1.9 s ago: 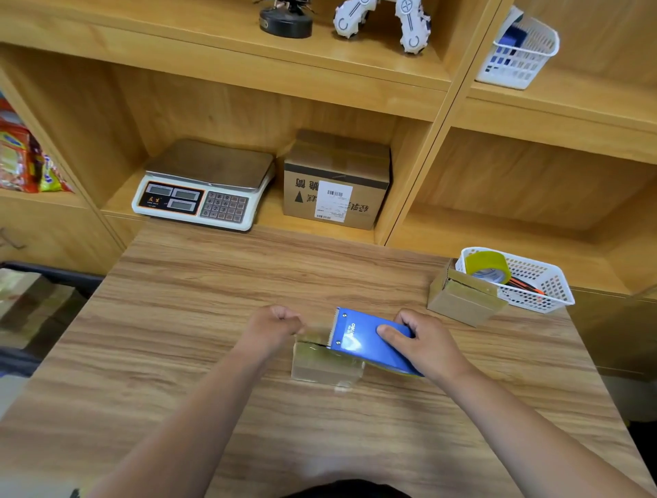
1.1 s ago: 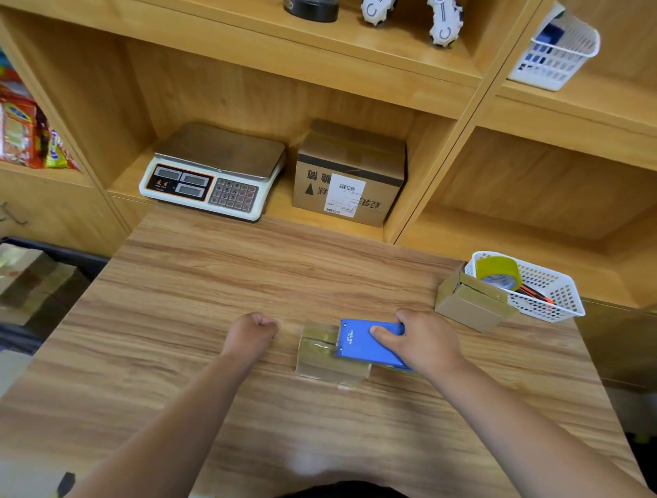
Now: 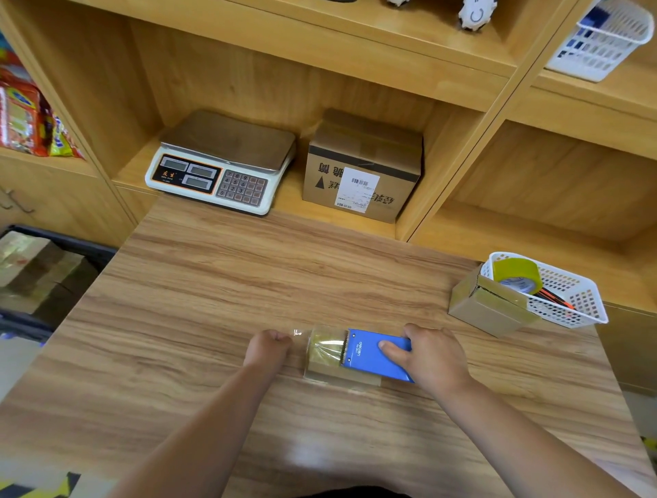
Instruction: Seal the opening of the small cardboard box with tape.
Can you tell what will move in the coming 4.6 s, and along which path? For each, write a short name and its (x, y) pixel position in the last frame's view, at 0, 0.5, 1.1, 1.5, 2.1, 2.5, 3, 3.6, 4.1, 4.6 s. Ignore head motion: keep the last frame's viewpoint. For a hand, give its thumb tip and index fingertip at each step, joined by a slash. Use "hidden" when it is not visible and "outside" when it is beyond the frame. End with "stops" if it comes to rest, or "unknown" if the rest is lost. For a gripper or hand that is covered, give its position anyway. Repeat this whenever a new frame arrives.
small taped cardboard box: (340, 358) (340, 358) (340, 358) (343, 357) (343, 361) (345, 359) (343, 358) (346, 358) (339, 352) (368, 357)
blue tape dispenser: (385, 355) (384, 356) (383, 357) (384, 357) (387, 358) (408, 362) (451, 376) (426, 375) (431, 373) (439, 359)
left hand: (288, 344)/(291, 348) (285, 332)/(288, 339) (299, 341)/(295, 330) (324, 349)/(316, 326) (355, 386)/(345, 317) (351, 384)/(347, 321) (354, 383)/(347, 319) (356, 382)/(350, 319) (378, 377)/(385, 331) (372, 388)/(368, 319)
right hand: (380, 339)/(405, 347) (381, 338)/(408, 348) (381, 339)/(408, 350) (382, 338)/(409, 352) (384, 339)/(410, 351) (405, 348)/(435, 357) (449, 358)/(483, 373) (419, 356)/(448, 373) (425, 356)/(458, 372) (437, 335)/(471, 354)

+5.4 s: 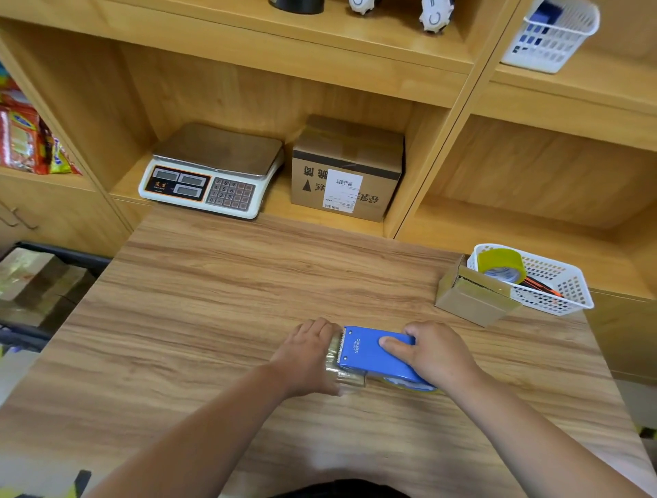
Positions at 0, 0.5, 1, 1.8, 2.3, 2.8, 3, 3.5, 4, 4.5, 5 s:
small taped cardboard box: (340, 362) (344, 361) (344, 360) (350, 365) (336, 364) (316, 382) (320, 383) (319, 375) (326, 370) stops
blue tape dispenser: (386, 356) (442, 369) (426, 373) (411, 373) (384, 358) (337, 364) (337, 363) (354, 364) (418, 374) (422, 382) (398, 383)
left hand: (345, 387)/(339, 322) (345, 389)/(342, 323) (344, 389)/(343, 325) (361, 398)/(370, 323) (327, 389)/(322, 321) (310, 396)/(309, 327) (309, 393)/(311, 332) (310, 394)/(310, 331) stops
right hand: (381, 334)/(414, 353) (436, 348)/(468, 367) (421, 352)/(451, 370) (405, 352)/(433, 368) (382, 337)/(410, 354) (334, 392)/(344, 341) (345, 397)/(332, 324) (377, 385)/(354, 342) (427, 396)/(410, 351) (436, 403)/(414, 357) (414, 401)/(393, 352)

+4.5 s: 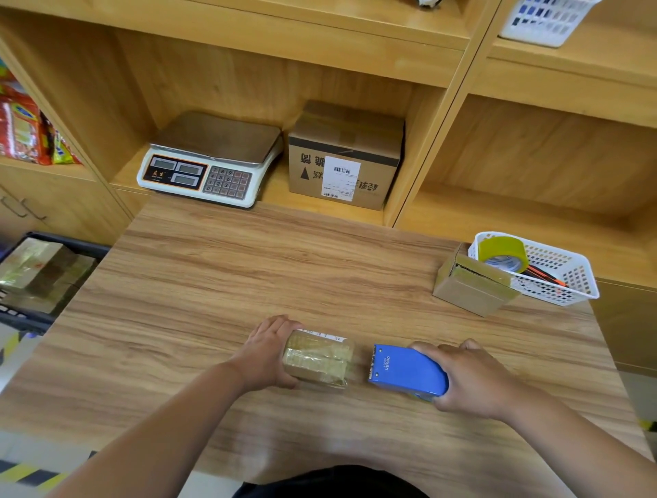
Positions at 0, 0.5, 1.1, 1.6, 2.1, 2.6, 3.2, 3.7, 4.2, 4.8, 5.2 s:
small taped cardboard box: (316, 357) (317, 358) (321, 346) (328, 351) (330, 358) (334, 355) stops
blue tape dispenser: (411, 371) (387, 371) (398, 359) (370, 342) (369, 345) (426, 362) (423, 368) (423, 370) (438, 372) (427, 372) (410, 371)
left hand: (302, 382)/(302, 317) (304, 381)/(302, 317) (344, 375)/(355, 315) (314, 379)/(317, 314) (334, 377)/(331, 314) (335, 382)/(338, 316) (337, 383)/(341, 315) (374, 334)/(378, 319) (373, 335)/(370, 342) (379, 344)/(368, 347) (378, 343)/(372, 347)
right hand: (424, 391)/(404, 346) (403, 389)/(384, 341) (411, 382)/(396, 328) (382, 361)/(367, 306) (384, 365)/(366, 307) (431, 389)/(415, 332) (437, 391)/(418, 335) (441, 396)/(420, 340) (452, 400)/(432, 345) (449, 385)/(421, 329) (434, 382)/(412, 331)

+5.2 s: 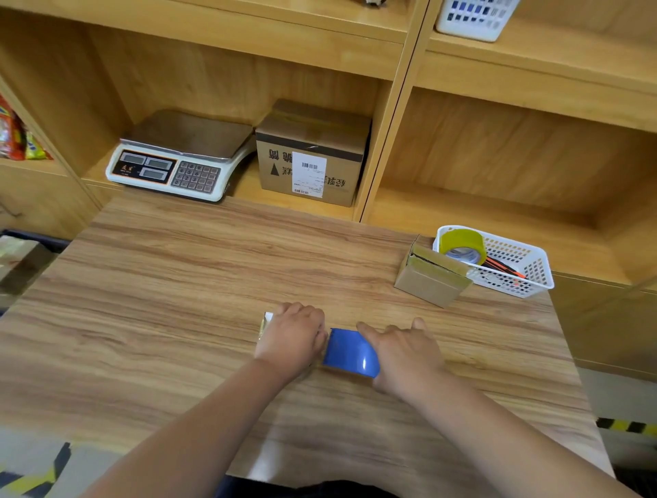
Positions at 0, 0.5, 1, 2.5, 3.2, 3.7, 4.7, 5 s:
blue tape dispenser: (355, 353) (351, 348) (349, 348) (406, 345) stops
left hand: (322, 325)/(318, 330) (328, 323)/(322, 326) (325, 323)/(321, 325) (310, 328)/(302, 299) (297, 323)/(293, 323) (299, 322)/(296, 320) (292, 348)/(286, 305) (290, 346)/(284, 305)
right hand: (374, 362)/(356, 313) (376, 360)/(364, 332) (374, 362)/(367, 335) (331, 328)/(330, 339) (317, 343)/(318, 341) (319, 353)/(334, 316) (292, 325)/(294, 316) (280, 330)/(292, 318)

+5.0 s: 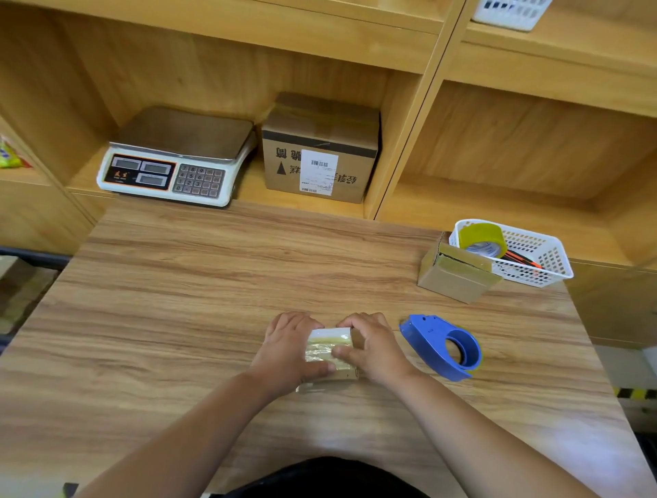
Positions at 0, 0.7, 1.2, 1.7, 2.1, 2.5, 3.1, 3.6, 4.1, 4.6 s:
small taped cardboard box: (326, 356) (325, 360) (326, 357) (322, 357) (319, 358) (325, 355) (315, 343) stops
left hand: (338, 363)/(322, 319) (319, 329)/(324, 326) (320, 356)/(311, 314) (315, 333)/(310, 326) (308, 321)/(308, 333) (315, 337)/(308, 306) (315, 372)/(317, 308) (326, 362)/(312, 307) (323, 337)/(314, 312) (311, 319)/(315, 319)
right hand: (326, 347)/(334, 332) (319, 350)/(331, 336) (327, 336)/(337, 338) (316, 351)/(331, 332) (312, 344)/(336, 340) (326, 336)/(344, 338) (337, 333)/(345, 312) (318, 349)/(329, 324) (334, 327)/(331, 321) (337, 319)/(334, 330)

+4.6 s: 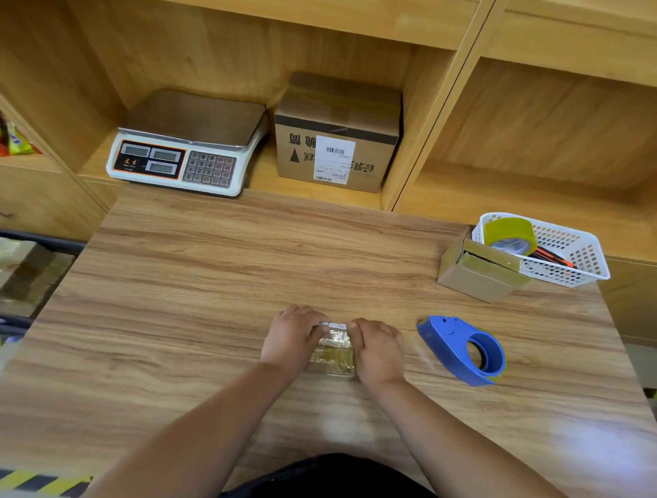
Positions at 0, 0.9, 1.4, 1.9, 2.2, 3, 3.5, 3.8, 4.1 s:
small taped cardboard box: (328, 349) (316, 347) (313, 345) (321, 344) (319, 343) (309, 341) (326, 337) (325, 343) (325, 343)
left hand: (325, 321)/(329, 320) (309, 331)/(303, 320) (292, 314)/(298, 325) (289, 313)/(298, 319) (276, 313)/(289, 310) (307, 373)/(278, 314) (330, 365)/(330, 299) (339, 371)/(338, 305) (337, 365)/(338, 307)
right hand: (353, 321)/(349, 332) (335, 325)/(344, 328) (305, 330)/(342, 308) (341, 332)/(363, 316) (325, 331)/(366, 312) (303, 333)/(345, 300) (312, 339)/(328, 293) (327, 347)/(329, 314) (328, 339)/(331, 322)

